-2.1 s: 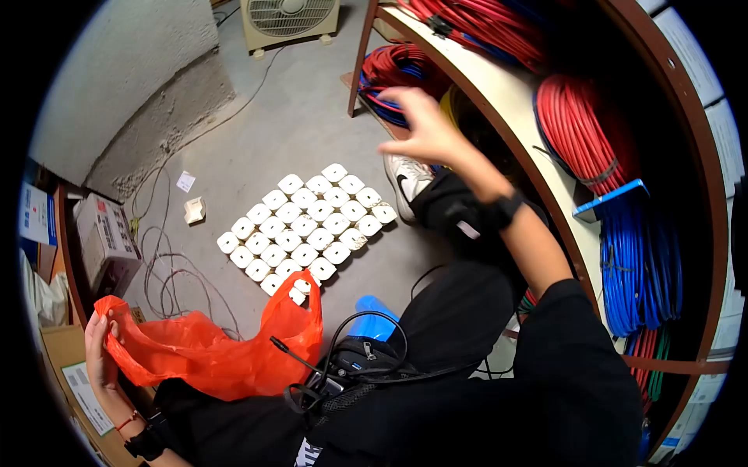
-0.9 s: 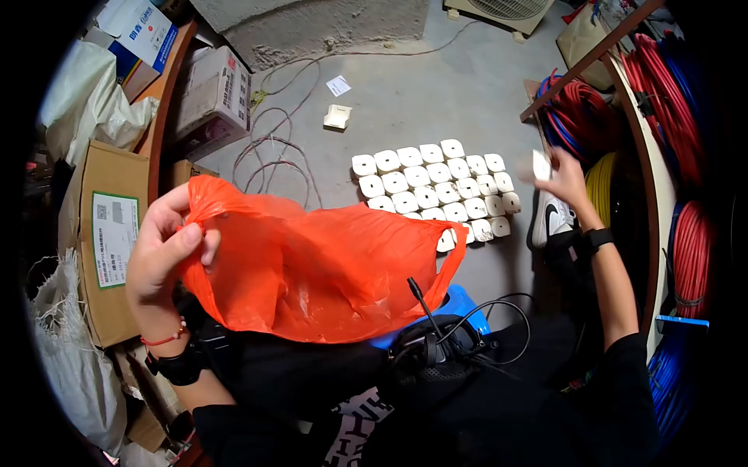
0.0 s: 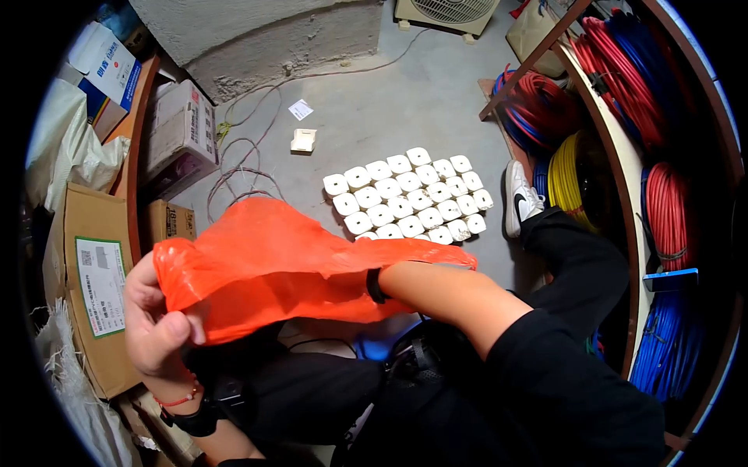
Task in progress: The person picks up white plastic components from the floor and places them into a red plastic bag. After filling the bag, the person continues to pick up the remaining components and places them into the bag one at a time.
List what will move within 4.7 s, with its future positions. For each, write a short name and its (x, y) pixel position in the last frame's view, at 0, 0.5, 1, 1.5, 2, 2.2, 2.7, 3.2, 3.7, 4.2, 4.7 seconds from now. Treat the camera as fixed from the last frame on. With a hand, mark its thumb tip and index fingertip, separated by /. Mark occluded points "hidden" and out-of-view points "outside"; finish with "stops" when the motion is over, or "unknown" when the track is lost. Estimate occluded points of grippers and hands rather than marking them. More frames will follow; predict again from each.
red plastic bag: (280, 266) (276, 246) (279, 237) (253, 252) (233, 272) (230, 267) (207, 269) (224, 261) (221, 237) (231, 231) (261, 241)
white plastic component: (476, 223) (476, 223) (472, 226) (485, 221) (313, 308) (300, 235) (316, 197) (310, 261) (283, 248) (287, 256) (284, 257)
left hand: (175, 318)/(195, 262) (135, 234)/(141, 205) (138, 240)/(152, 203) (158, 221)/(182, 199) (163, 241)/(185, 219) (195, 265)/(212, 235) (177, 292)/(188, 263) (186, 286)/(176, 242) (200, 266)/(190, 227) (182, 245)/(162, 218) (174, 237)/(160, 225)
right hand: (352, 301)/(347, 299) (444, 184)/(438, 177) (473, 237)/(480, 218) (485, 224)/(499, 211) (308, 310)/(334, 305) (292, 249)/(310, 239) (307, 197)/(316, 196) (312, 282)/(311, 252) (283, 260)/(279, 236) (296, 267)/(297, 247) (462, 232)/(462, 219)

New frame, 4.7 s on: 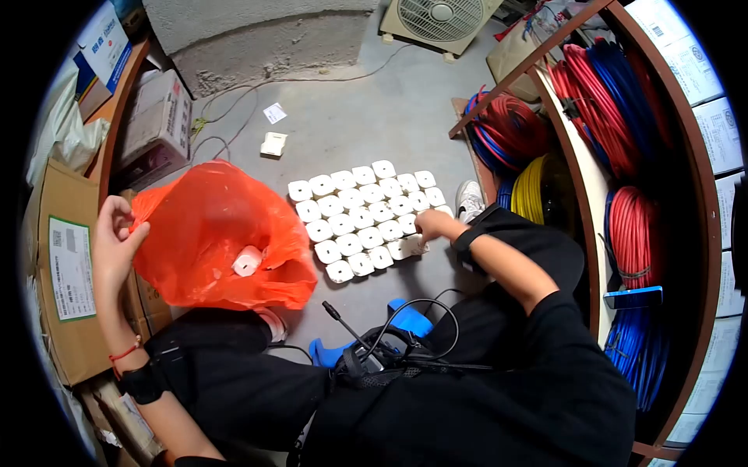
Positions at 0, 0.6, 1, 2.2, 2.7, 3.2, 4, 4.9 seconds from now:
red plastic bag: (222, 239) (215, 235) (189, 248) (182, 232) (224, 235) (226, 244) (169, 258) (218, 245)
white plastic component: (417, 244) (416, 244) (306, 228) (242, 232) stops
white plastic component: (399, 250) (399, 250) (399, 250) (399, 250) (398, 248) (399, 249) hidden (245, 211)
left hand: (140, 227)/(128, 214) (145, 247)/(137, 236) (151, 255)/(145, 244) (148, 239)/(149, 219) (165, 231)/(167, 214) (167, 248)/(171, 229) (148, 234)/(157, 220) (166, 217)/(175, 204)
right hand: (421, 245)/(422, 233) (415, 255)/(422, 239) (316, 244)/(312, 209) (244, 246)/(237, 231) (401, 260)/(399, 236) (396, 263)/(407, 247) (240, 230)/(237, 221) (388, 263)/(385, 243)

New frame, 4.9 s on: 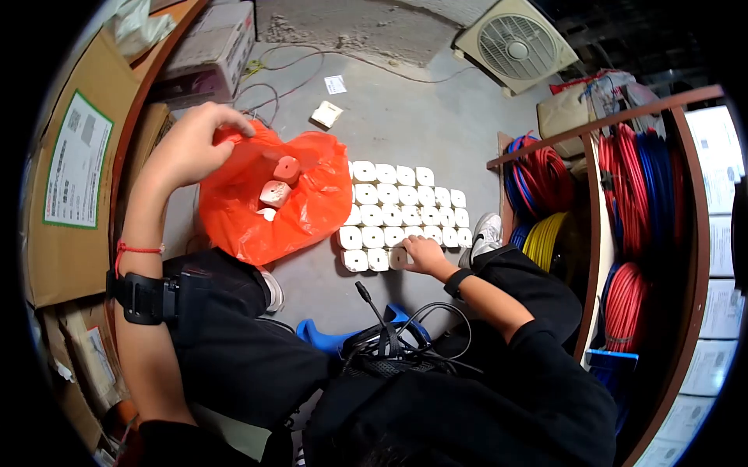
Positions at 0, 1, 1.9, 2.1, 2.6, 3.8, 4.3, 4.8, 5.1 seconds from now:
red plastic bag: (276, 196) (255, 197) (253, 172) (268, 185) (276, 194) (247, 140) (265, 176) (280, 187) (268, 182)
white plastic component: (400, 258) (394, 237) (249, 200) stops
white plastic component: (378, 259) (378, 259) (378, 259) (378, 259) (378, 259) hidden (256, 171) stops
white plastic component: (355, 260) (355, 260) (355, 260) (355, 260) (355, 260) (355, 260) (355, 260) (346, 255) (339, 262)
left hand: (226, 143)/(241, 133) (205, 157)/(220, 145) (200, 138)/(218, 128) (210, 136)/(225, 126) (209, 143)/(224, 131) (203, 131)/(221, 114) (212, 130)/(231, 119) (226, 135)/(244, 125) (212, 148)/(231, 134)
right hand: (405, 266)/(409, 247) (405, 253)/(407, 225) (273, 203)/(269, 192) (363, 233)/(363, 224) (378, 276)/(387, 257) (254, 179)/(251, 174) (357, 255)/(344, 247) (351, 263)/(345, 261) (349, 260)/(327, 252)

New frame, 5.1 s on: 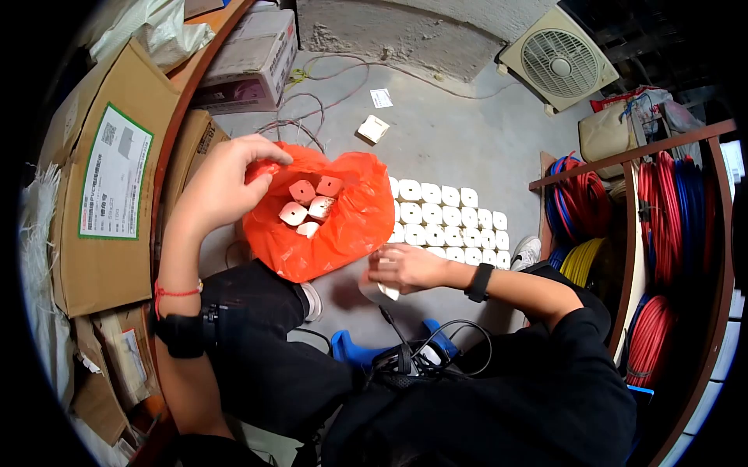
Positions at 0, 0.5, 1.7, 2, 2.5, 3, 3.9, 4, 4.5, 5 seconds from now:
red plastic bag: (319, 212) (309, 164) (367, 216) (373, 214) (361, 219) (324, 231) (285, 204) (295, 206) (352, 206) (355, 206)
white plastic component: (503, 259) (503, 259) (503, 259) (501, 259) (508, 262) (475, 211) hidden hidden hidden hidden
left hand: (261, 175)/(281, 162) (263, 163)/(283, 146) (286, 175)/(306, 159) (293, 170)/(309, 152) (296, 170)/(313, 152) (278, 171)/(295, 156) (283, 147)/(298, 137) (289, 144)/(304, 134) (300, 131)/(313, 122) (285, 142)/(301, 131)
right hand: (392, 282)/(370, 273) (281, 201)/(279, 187) (498, 280)/(513, 265) (498, 266)/(507, 256) (500, 270)/(516, 259) (481, 227)/(493, 199) (298, 187)/(295, 174) (310, 196)/(306, 184) (484, 227)/(487, 217) (482, 271)/(497, 259)

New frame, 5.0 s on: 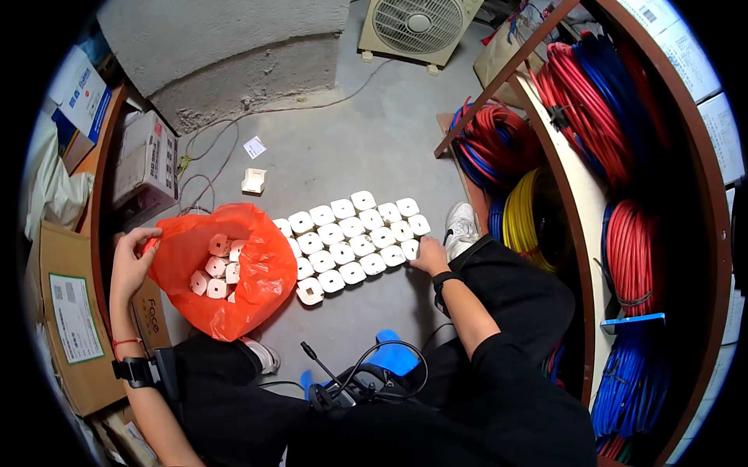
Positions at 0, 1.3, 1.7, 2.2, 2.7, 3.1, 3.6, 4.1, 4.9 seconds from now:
red plastic bag: (224, 271) (154, 273) (148, 278) (187, 275) (221, 270) (223, 268) (210, 273) (178, 292) (162, 292)
white plastic component: (393, 255) (393, 255) (393, 255) (393, 255) (393, 255) (391, 256) (394, 256) (202, 270) hidden
left hand: (150, 249)/(157, 235) (127, 264)/(131, 247) (124, 272)/(127, 257) (133, 241)/(138, 227) (149, 235)/(155, 221) (148, 242)/(155, 227) (144, 247)/(151, 233) (134, 253)/(141, 235) (129, 263)/(134, 248)
right hand: (411, 263)/(423, 245) (180, 275)/(179, 262) (173, 266)/(172, 259) (246, 276)/(241, 265) (403, 267)/(411, 248) (396, 268)/(403, 251) (395, 271)/(405, 254) (213, 280)/(210, 255) (213, 277)/(204, 255)

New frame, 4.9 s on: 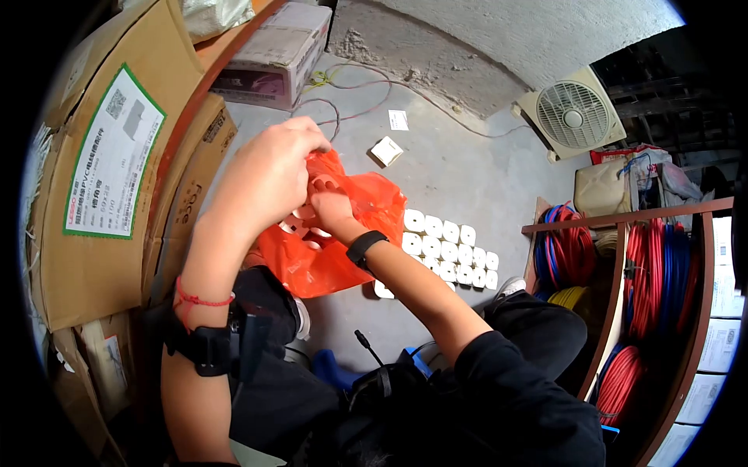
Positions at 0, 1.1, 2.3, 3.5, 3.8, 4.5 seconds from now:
red plastic bag: (327, 231) (375, 239) (339, 243) (363, 247) (363, 245) (389, 256)
white plastic component: (385, 288) (388, 283) (353, 237) hidden hidden hidden
white plastic component: (408, 287) (408, 287) (408, 287) (404, 287) (403, 287) (383, 311)
left hand: (293, 161)/(315, 148) (317, 147)/(343, 136) (296, 163)/(320, 150) (316, 164)/(339, 153) (322, 160)/(343, 150) (331, 169)/(352, 158)
right hand: (307, 217)/(312, 190) (388, 301)/(399, 276) (369, 256)/(365, 216) (404, 303)/(416, 283) (400, 305)/(415, 282) (391, 327)/(394, 303)

